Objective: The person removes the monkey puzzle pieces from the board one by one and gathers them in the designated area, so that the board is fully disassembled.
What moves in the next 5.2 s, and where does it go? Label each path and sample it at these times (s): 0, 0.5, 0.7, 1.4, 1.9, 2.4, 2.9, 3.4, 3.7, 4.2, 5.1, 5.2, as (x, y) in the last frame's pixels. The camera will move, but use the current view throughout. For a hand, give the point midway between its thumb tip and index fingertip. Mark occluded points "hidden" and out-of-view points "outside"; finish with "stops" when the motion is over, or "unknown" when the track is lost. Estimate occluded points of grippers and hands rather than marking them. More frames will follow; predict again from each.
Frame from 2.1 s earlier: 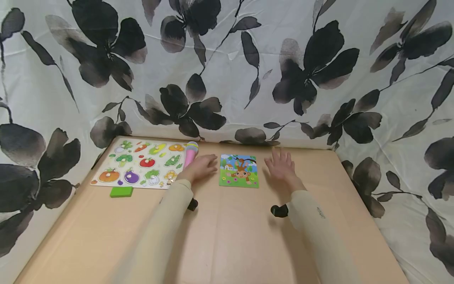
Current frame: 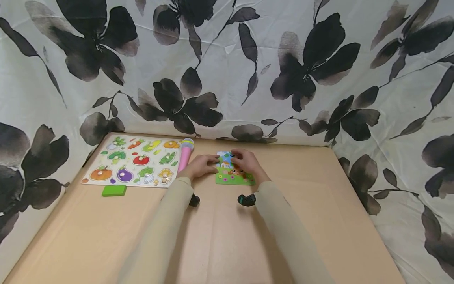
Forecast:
jigsaw corner piece with cloud and leaves: (224, 157) (224, 157) (224, 157) (224, 157) (225, 157) (225, 157) (225, 157) (226, 156) (228, 155) (239, 151) (265, 157) (265, 157)
right hand: (230, 155) (223, 156) (222, 157) (222, 157) (221, 157) (221, 158) (221, 158) (222, 157) (224, 155) (238, 152) (266, 157) (266, 157)

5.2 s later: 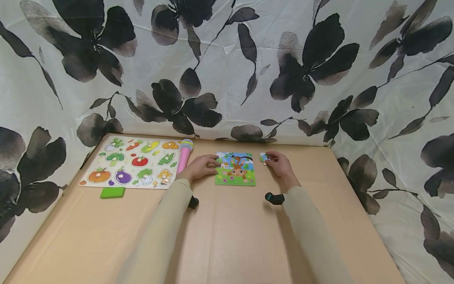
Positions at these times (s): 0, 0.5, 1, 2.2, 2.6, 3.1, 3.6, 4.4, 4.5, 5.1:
right hand: (266, 157) (264, 157) (263, 158) (248, 157) (237, 155) (229, 159) stops

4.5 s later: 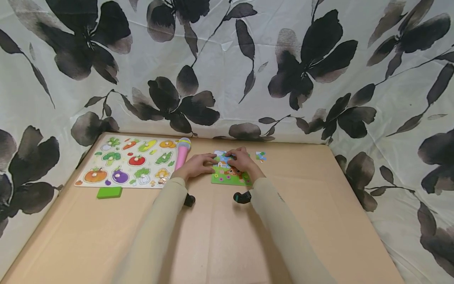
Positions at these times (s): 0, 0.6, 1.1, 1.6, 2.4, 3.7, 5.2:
jigsaw edge piece with sky and monkey tail: (230, 157) (230, 157) (230, 156) (232, 156) (243, 154) (275, 157) (273, 157)
right hand: (225, 159) (225, 159) (226, 158) (228, 157) (238, 152) (274, 156) (274, 156)

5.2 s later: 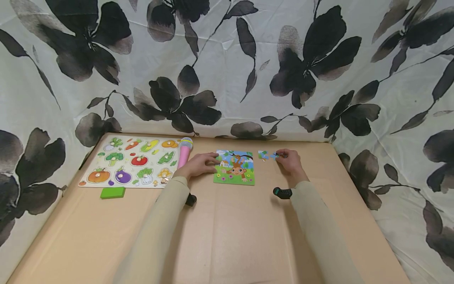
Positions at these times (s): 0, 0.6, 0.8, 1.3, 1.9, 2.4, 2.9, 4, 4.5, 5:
jigsaw corner piece with sky and branch: (246, 158) (246, 158) (246, 158) (246, 158) (246, 158) (246, 158) (243, 158) (245, 157) (246, 155) (260, 150)
right hand: (276, 155) (264, 153) (253, 153) (244, 157) (240, 161) (240, 162) (239, 162) (240, 158) (242, 155) (256, 150)

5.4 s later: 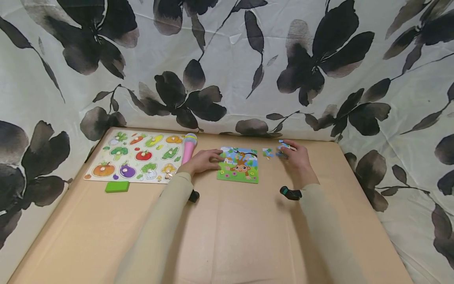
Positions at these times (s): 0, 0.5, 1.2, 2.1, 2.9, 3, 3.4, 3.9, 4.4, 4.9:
jigsaw corner piece with sky and branch: (285, 146) (297, 154) (298, 156) stops
right hand: (282, 144) (298, 153) (299, 156) (299, 156) (258, 150) (252, 152) (239, 153) (233, 158) (230, 162) (229, 163)

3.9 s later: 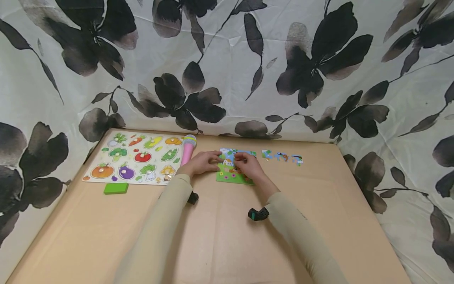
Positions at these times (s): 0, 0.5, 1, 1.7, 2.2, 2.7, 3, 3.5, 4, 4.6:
jigsaw piece with house and grass: (227, 163) (227, 163) (227, 163) (228, 162) (227, 162) (228, 161) (232, 161) (252, 154) (274, 165) (269, 165)
right hand: (232, 159) (229, 163) (229, 164) (229, 163) (227, 164) (227, 163) (230, 160) (252, 152) (272, 164) (267, 166)

